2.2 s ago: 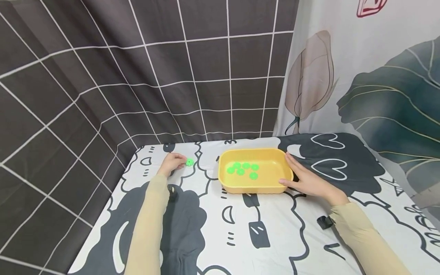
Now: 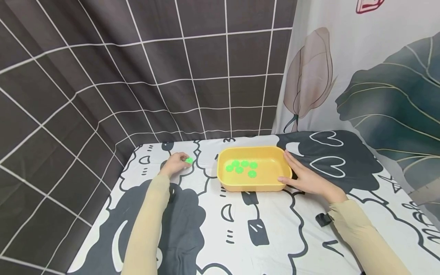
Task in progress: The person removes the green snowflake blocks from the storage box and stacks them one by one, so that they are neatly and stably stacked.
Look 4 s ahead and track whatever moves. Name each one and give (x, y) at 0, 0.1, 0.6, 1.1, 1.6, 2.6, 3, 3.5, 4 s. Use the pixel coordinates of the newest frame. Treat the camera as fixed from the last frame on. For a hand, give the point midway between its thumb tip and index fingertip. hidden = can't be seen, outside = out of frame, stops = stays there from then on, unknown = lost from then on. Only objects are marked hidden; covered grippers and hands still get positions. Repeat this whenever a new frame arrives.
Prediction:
left hand: (192, 161) (191, 161) (192, 162) (189, 157) (205, 144) (243, 154) (248, 162) (257, 166) (259, 173)

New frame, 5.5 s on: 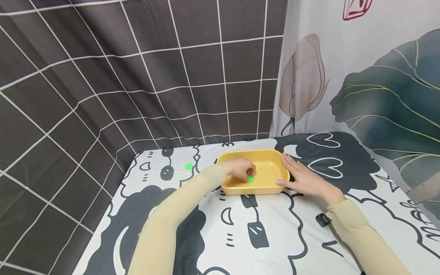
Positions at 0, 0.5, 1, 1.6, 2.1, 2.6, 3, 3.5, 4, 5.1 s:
green snowflake block: (251, 180) (250, 182) (252, 185) (249, 176) (243, 158) (223, 145) (203, 143) (191, 150) (186, 158) (188, 163)
left hand: (252, 180) (252, 182) (252, 184) (250, 174) (245, 157) (224, 144) (204, 141) (190, 146) (186, 155) (188, 161)

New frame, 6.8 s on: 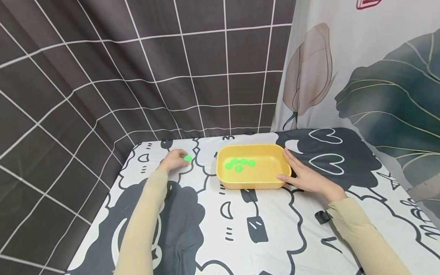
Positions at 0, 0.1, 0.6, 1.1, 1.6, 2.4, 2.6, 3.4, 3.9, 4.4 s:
left hand: (190, 158) (191, 159) (191, 159) (191, 159) (193, 158) (196, 159) (196, 159) (195, 152) (208, 140) (232, 132)

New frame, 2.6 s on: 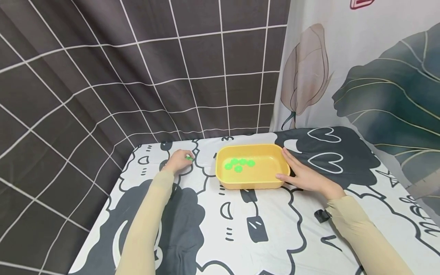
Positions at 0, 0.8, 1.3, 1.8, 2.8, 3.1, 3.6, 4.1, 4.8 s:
green snowflake block: (243, 161) (243, 161) (243, 161) (243, 161) (243, 161) (243, 161) (248, 163) (250, 168) (250, 170)
left hand: (195, 160) (194, 154) (206, 141) (230, 132) (256, 153) (251, 158) (251, 164) (253, 169) (254, 172)

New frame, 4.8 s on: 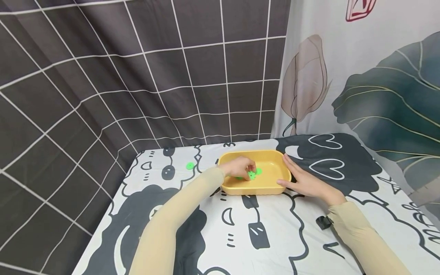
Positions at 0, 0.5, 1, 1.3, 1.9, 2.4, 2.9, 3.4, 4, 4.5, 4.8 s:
green snowflake block: (252, 175) (252, 169) (245, 160) (237, 153) (215, 142) (195, 149) (189, 159) (190, 162) (195, 169) stops
left hand: (255, 177) (254, 170) (248, 159) (241, 153) (216, 143) (195, 148) (189, 157) (189, 161) (192, 163) (198, 168) (198, 170)

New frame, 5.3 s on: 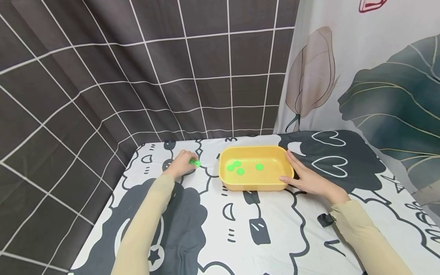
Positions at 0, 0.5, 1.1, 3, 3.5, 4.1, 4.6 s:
left hand: (200, 164) (198, 160) (189, 156) (199, 151) (233, 141) (261, 151) (265, 165)

